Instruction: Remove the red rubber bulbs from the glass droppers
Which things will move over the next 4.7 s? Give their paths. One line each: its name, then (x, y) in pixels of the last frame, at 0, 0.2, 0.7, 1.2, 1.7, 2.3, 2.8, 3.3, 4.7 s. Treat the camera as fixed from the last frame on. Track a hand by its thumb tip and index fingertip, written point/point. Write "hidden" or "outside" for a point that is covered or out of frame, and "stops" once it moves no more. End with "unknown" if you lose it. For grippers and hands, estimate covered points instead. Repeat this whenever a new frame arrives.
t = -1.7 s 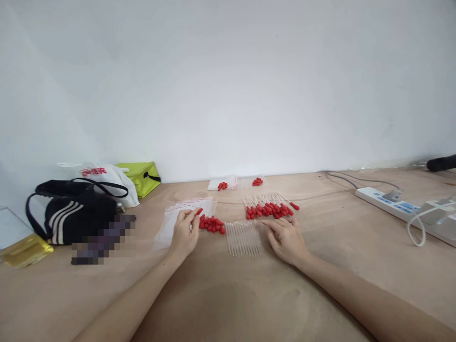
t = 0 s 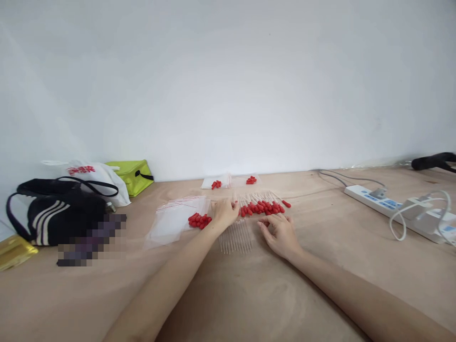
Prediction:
red rubber bulb: hidden (221, 217) (229, 240) (230, 245) (216, 241) (191, 211) hidden hidden hidden
glass dropper tube: hidden (233, 208) (243, 240) (241, 245) (252, 236) (253, 232) hidden hidden hidden
red rubber bulb: hidden (230, 215) (211, 207) (211, 207) (211, 207) (211, 207) (211, 207) (208, 194) (229, 247)
glass dropper tube: hidden (238, 203) (222, 199) (222, 199) (222, 199) (222, 199) (222, 199) (221, 186) (240, 246)
left hand: (237, 204)/(235, 210) (226, 218)/(224, 221) (225, 241)/(224, 243) (230, 245)/(229, 248) (216, 242)/(220, 244) (200, 212)/(197, 207) (214, 206)/(208, 207) (210, 196)/(207, 198) (232, 245)/(233, 249)
right hand: (261, 224)/(259, 225) (260, 226)/(258, 213) (247, 241)/(243, 237) (247, 245)/(247, 248) (259, 238)/(257, 242) (262, 225)/(259, 226) (258, 226)/(254, 225) (259, 224)/(253, 223) (250, 246)/(250, 251)

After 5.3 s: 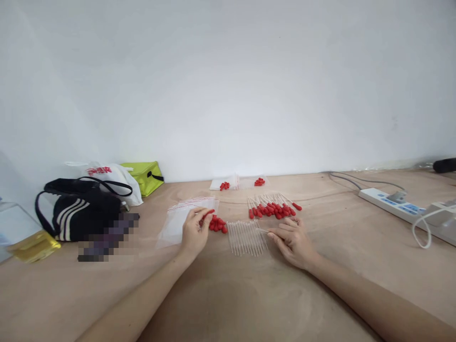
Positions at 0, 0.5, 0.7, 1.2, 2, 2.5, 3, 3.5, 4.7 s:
red rubber bulb: (210, 212) (194, 215) hidden hidden hidden hidden hidden hidden hidden
red rubber bulb: hidden hidden hidden hidden (234, 215) (239, 235) (245, 242) (244, 246) (216, 224)
glass dropper tube: hidden hidden hidden hidden (247, 208) (253, 238) (257, 244) (255, 246) (266, 227)
left hand: (209, 216)/(213, 213) (203, 212)/(199, 207) (201, 210)/(196, 205) (227, 217)/(226, 216) (237, 215)/(234, 217) (236, 235)/(236, 233) (246, 242)/(243, 245) (242, 245)/(242, 250) (214, 227)/(219, 225)
right hand: (273, 235)/(267, 236) (270, 231)/(264, 231) (265, 234)/(264, 232) (271, 227)/(268, 227) (271, 227)/(267, 219) (258, 243)/(253, 232) (261, 243)/(260, 245) (264, 246)/(264, 250) (273, 229)/(269, 235)

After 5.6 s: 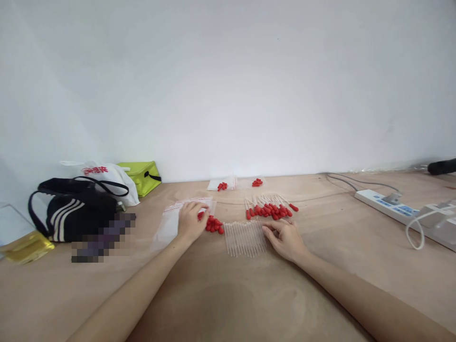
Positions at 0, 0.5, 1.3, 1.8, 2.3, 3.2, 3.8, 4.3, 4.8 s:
red rubber bulb: (248, 215) (246, 212) (239, 238) (243, 244) (242, 247) (200, 213) hidden hidden hidden
glass dropper tube: hidden hidden (252, 239) (253, 243) (252, 246) (266, 225) (266, 237) hidden hidden
left hand: (208, 210)/(209, 210) (252, 214)/(245, 218) (236, 240)/(235, 239) (241, 245)/(242, 247) (237, 246)/(242, 252) (203, 219)/(206, 212) (200, 210)/(197, 210) (247, 218)/(243, 218) (248, 212)/(244, 218)
right hand: (266, 228)/(261, 229) (270, 225)/(266, 224) (256, 241)/(252, 236) (258, 243)/(256, 247) (258, 247)/(258, 250) (275, 226)/(268, 225) (268, 228)/(266, 230) (270, 224)/(269, 230) (270, 223)/(269, 227)

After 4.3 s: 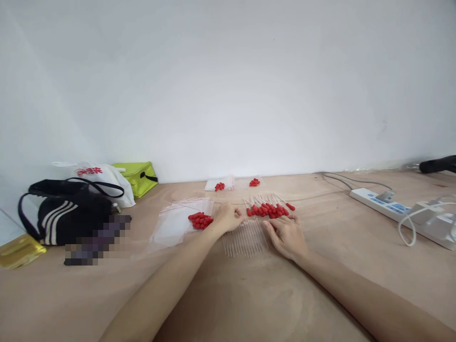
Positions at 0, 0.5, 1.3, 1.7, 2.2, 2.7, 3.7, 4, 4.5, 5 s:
red rubber bulb: (246, 210) (243, 208) (238, 237) (238, 242) (224, 239) (200, 216) hidden hidden hidden hidden
glass dropper tube: hidden hidden (250, 237) (248, 243) (258, 239) (268, 223) (264, 236) hidden hidden hidden
red rubber bulb: hidden hidden hidden hidden hidden hidden hidden hidden (251, 209) (237, 241)
left hand: (245, 218)/(241, 218) (245, 212)/(241, 218) (231, 241)/(234, 237) (240, 245)/(241, 244) (225, 240)/(225, 243) (197, 221)/(201, 213) (209, 215)/(209, 211) (254, 214)/(248, 214) (247, 208)/(244, 214) (233, 242)/(232, 242)
right hand: (267, 223)/(266, 230) (267, 222)/(266, 227) (255, 237)/(250, 234) (254, 243)/(252, 245) (266, 240)/(264, 244) (276, 225)/(270, 224) (265, 227)/(263, 227) (272, 222)/(269, 226) (270, 223)/(268, 225) (257, 241)/(252, 227)

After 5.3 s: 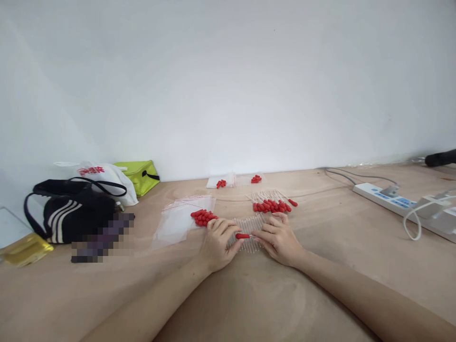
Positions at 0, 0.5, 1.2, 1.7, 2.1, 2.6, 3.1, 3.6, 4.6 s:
red rubber bulb: (242, 236) (243, 243) (221, 222) (200, 208) hidden hidden hidden hidden hidden
glass dropper tube: (254, 237) (252, 243) (268, 219) (268, 231) hidden hidden hidden hidden hidden
red rubber bulb: hidden hidden hidden hidden hidden (266, 207) (230, 219) (242, 234) (208, 215)
glass dropper tube: hidden hidden hidden hidden hidden hidden (245, 209) (253, 234) (272, 220)
left hand: (242, 239)/(242, 234) (243, 244)/(240, 248) (217, 226)/(223, 220) (202, 209)/(199, 206) (202, 201)/(202, 202) (272, 209)/(268, 206) (231, 221)/(231, 220) (237, 238)/(241, 240) (204, 221)/(208, 214)
right hand: (256, 238)/(251, 236) (257, 243)/(255, 247) (276, 223)/(268, 220) (272, 224)/(269, 225) (270, 224)/(269, 227) (278, 216)/(275, 221) (270, 222)/(268, 208) (256, 237)/(251, 231) (277, 222)/(270, 218)

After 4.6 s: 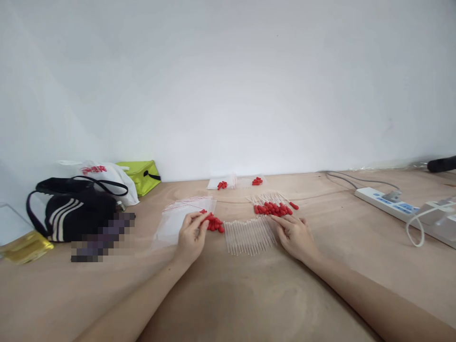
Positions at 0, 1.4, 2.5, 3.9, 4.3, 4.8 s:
glass dropper tube: (272, 222) (273, 233) hidden hidden hidden hidden
red rubber bulb: hidden hidden (240, 235) (212, 217) (191, 207) hidden
glass dropper tube: hidden hidden (254, 232) (273, 223) (275, 230) (276, 232)
left hand: (205, 222)/(209, 214) (229, 208)/(230, 207) (232, 240)/(237, 242) (208, 219)/(212, 214) (196, 206)/(193, 206) (232, 206)/(231, 209)
right hand: (278, 224)/(271, 220) (272, 224)/(270, 225) (263, 240)/(257, 227) (279, 224)/(274, 223) (282, 226)/(278, 226) (282, 220)/(276, 222)

